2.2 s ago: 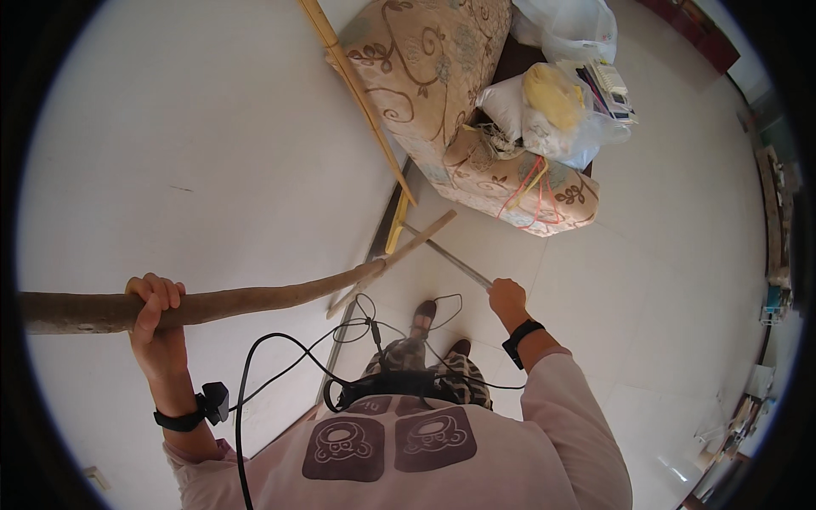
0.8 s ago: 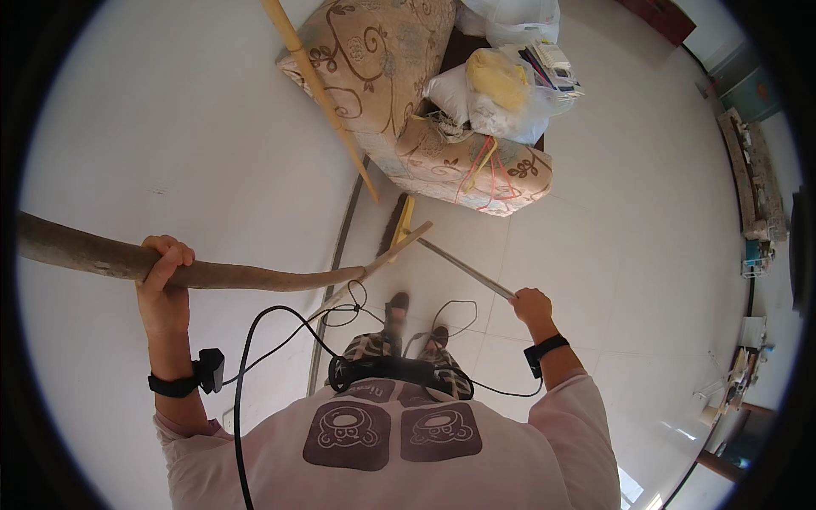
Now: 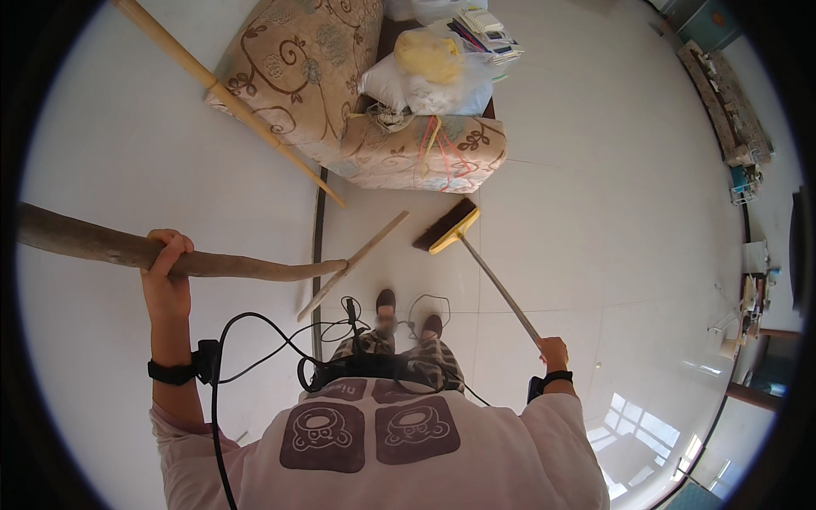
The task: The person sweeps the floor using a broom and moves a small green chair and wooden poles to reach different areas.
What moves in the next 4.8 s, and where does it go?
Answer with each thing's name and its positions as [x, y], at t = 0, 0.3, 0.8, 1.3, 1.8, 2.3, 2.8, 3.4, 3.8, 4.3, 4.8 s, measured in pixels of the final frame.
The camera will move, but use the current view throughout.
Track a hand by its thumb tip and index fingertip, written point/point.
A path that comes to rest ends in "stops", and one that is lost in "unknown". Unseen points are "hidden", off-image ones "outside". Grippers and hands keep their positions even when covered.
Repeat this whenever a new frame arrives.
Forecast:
yellow-headed broom with grey handle: [485, 266] [509, 279] [516, 265] [506, 287] [449, 270] [446, 255] [482, 296] [538, 277] [506, 276] [534, 259] [508, 239]
wooden pole with crossbar: [217, 265] [239, 237] [268, 165] [265, 138] [283, 221] [294, 240] [304, 202] [296, 147] [310, 116] [318, 84] [318, 84]
left hand: [179, 241]/[172, 244] [207, 212]/[200, 213] [267, 153]/[261, 152] [287, 148]/[282, 145] [212, 188]/[204, 185] [220, 212]/[213, 208] [259, 177]/[252, 171] [293, 139]/[287, 137] [318, 106]/[312, 105] [301, 153]/[303, 153] [295, 256]/[298, 258]
right hand: [541, 343]/[539, 349] [549, 374]/[550, 378] [561, 329]/[568, 336] [552, 380]/[554, 387] [499, 341]/[500, 344] [491, 322]/[494, 321] [493, 395]/[493, 401] [561, 349]/[566, 358] [538, 359]/[541, 365] [567, 328]/[572, 334] [541, 304]/[543, 309]

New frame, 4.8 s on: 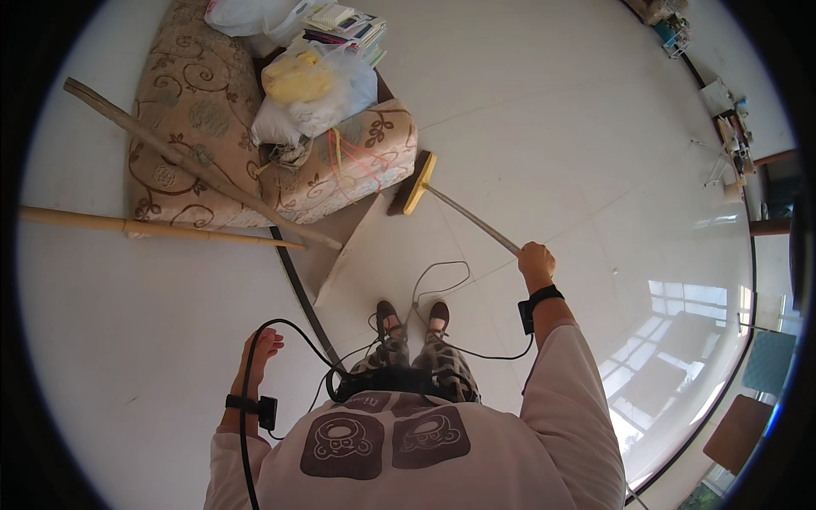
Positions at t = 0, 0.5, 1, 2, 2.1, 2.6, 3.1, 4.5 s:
yellow-headed broom with grey handle: [459, 208] [555, 220] [458, 263] [507, 243] [487, 257] [552, 241] [499, 170] [471, 355]
left hand: [270, 333]/[275, 332] [289, 315]/[294, 311] [292, 327]/[296, 323] [290, 379]/[295, 375] [285, 377]/[289, 372] [289, 334]/[294, 328] [325, 206]/[331, 206] [489, 93]/[492, 100]
right hand: [524, 253]/[528, 256] [610, 290]/[613, 296] [534, 305]/[538, 307] [596, 311]/[599, 310] [575, 317]/[579, 317] [605, 289]/[613, 291] [571, 218]/[574, 220] [394, 412]/[397, 414]

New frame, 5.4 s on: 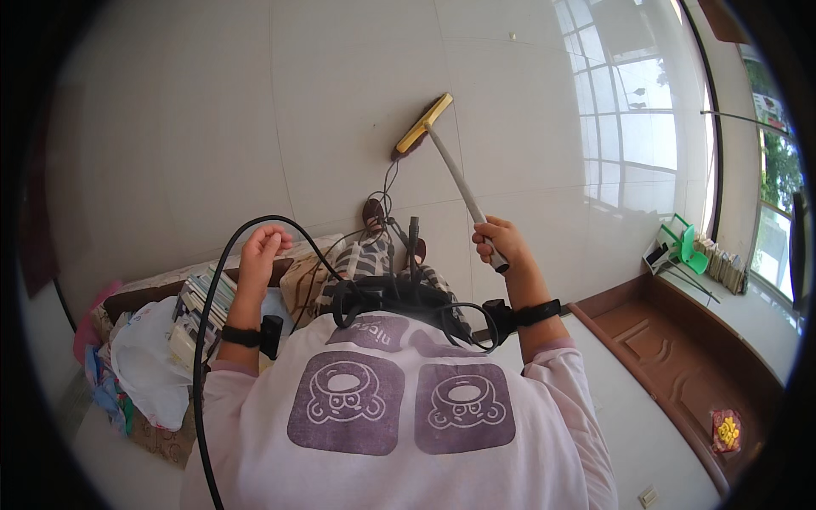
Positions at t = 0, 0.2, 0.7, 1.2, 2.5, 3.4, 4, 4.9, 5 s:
yellow-headed broom with grey handle: [447, 159] [453, 162] [516, 272] [490, 181] [559, 278] [534, 143] [583, 278] [524, 101] [526, 94]
left hand: [279, 233]/[286, 230] [276, 225]/[282, 222] [298, 198]/[305, 195] [273, 219]/[279, 215] [389, 107]/[394, 110] [344, 130]/[349, 130] [464, 103]/[466, 106] [390, 148]/[393, 147] [393, 148]/[396, 146]
right hand: [480, 227]/[479, 230] [492, 264]/[487, 257] [526, 353]/[524, 344] [492, 230]/[495, 233] [547, 310]/[548, 308] [557, 242]/[556, 220] [574, 340]/[575, 330] [557, 166]/[545, 156] [572, 175]/[559, 164]

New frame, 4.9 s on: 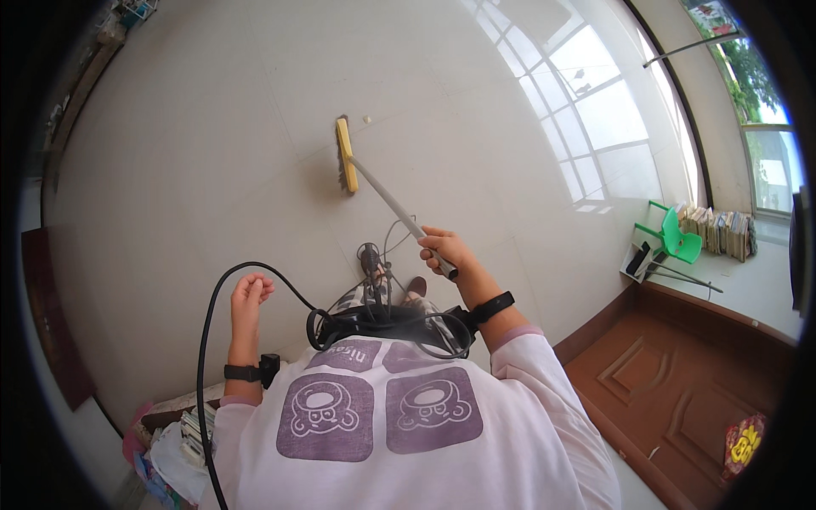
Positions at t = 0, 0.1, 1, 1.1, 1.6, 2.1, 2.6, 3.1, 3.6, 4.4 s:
yellow-headed broom with grey handle: [379, 187] [376, 181] [345, 179] [357, 168] [531, 220] [550, 239] [387, 140] [472, 147] [582, 209] [374, 99]
left hand: [259, 279]/[264, 276] [262, 278]/[267, 274] [261, 288]/[266, 284] [260, 292]/[266, 289] [291, 223]/[298, 222] [284, 196]/[289, 192] [260, 226]/[268, 226] [277, 206]/[286, 205] [272, 207]/[279, 204] [262, 245]/[268, 241]
right hand: [423, 244]/[424, 230] [441, 249]/[438, 235] [407, 229]/[403, 216] [428, 227]/[424, 211] [566, 299]/[565, 280] [558, 272]/[561, 270] [444, 186]/[439, 181] [541, 240]/[537, 221] [587, 237]/[588, 237] [463, 147]/[453, 142]

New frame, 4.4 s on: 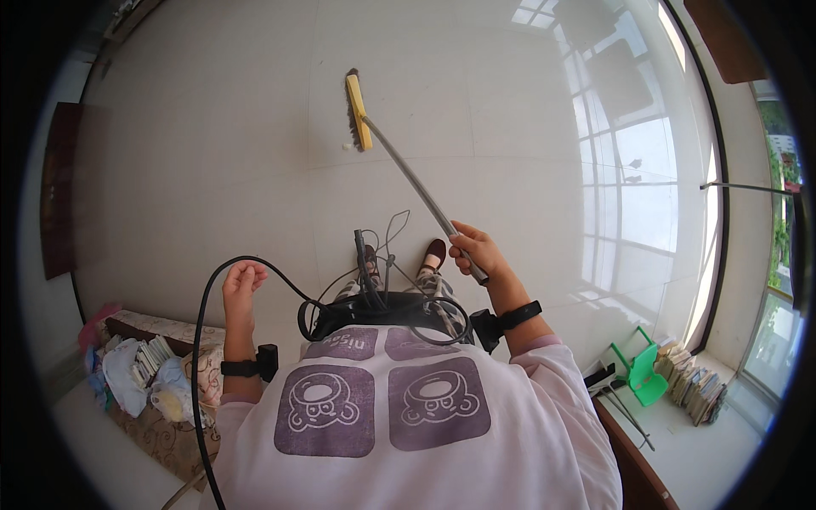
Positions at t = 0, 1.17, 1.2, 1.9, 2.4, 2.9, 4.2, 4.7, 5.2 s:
yellow-headed broom with grey handle: [396, 157] [541, 224] [533, 213] [467, 129] [588, 222] [497, 133] [616, 197] [486, 90] [520, 63]
left hand: [249, 267]/[255, 263] [325, 185]/[332, 186] [325, 184]/[332, 184] [319, 162]/[324, 159] [335, 151]/[342, 151] [331, 173]/[337, 172] [377, 114]/[382, 115] [357, 123]/[363, 123] [372, 86]/[376, 88]
right hand: [455, 242]/[454, 226] [543, 263]/[542, 265] [536, 258]/[535, 259] [536, 217]/[533, 202] [599, 272]/[599, 269] [509, 176]/[504, 174] [618, 234]/[615, 236] [517, 131]/[515, 135] [590, 135]/[582, 130]

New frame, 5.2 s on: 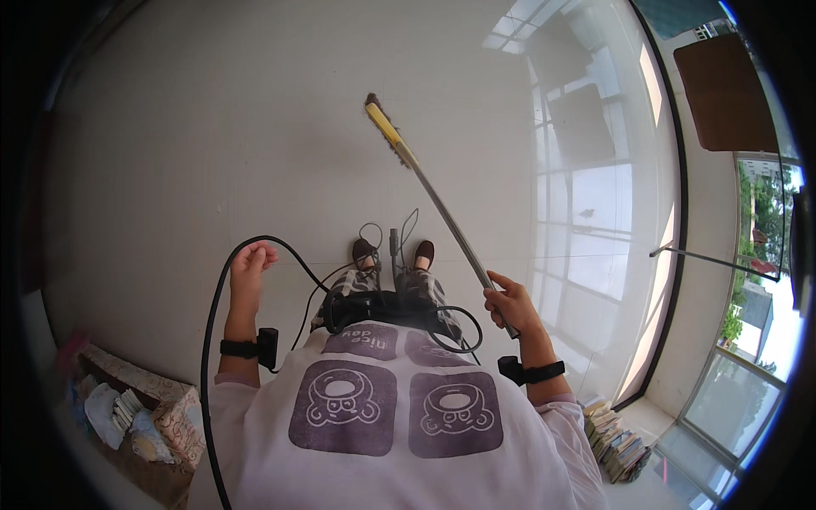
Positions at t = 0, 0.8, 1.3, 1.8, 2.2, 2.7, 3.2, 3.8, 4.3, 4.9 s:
yellow-headed broom with grey handle: [432, 193] [530, 255] [354, 166] [481, 212] [560, 263] [505, 204] [350, 127] [532, 200] [599, 250] [545, 192]
left hand: [262, 248]/[268, 246] [272, 255]/[278, 253] [253, 274]/[258, 269] [284, 223]/[290, 222] [298, 201]/[304, 199] [271, 198]/[277, 196] [245, 208]/[252, 205] [275, 180]/[281, 179] [310, 161]/[314, 162] [303, 200]/[309, 198]
right hand: [488, 294]/[488, 275] [532, 294]/[531, 297] [409, 224]/[403, 216] [514, 302]/[513, 285] [562, 310]/[559, 307] [500, 258]/[500, 259] [416, 195]/[407, 185] [558, 277]/[556, 264] [600, 283]/[597, 283] [539, 239]/[538, 241]

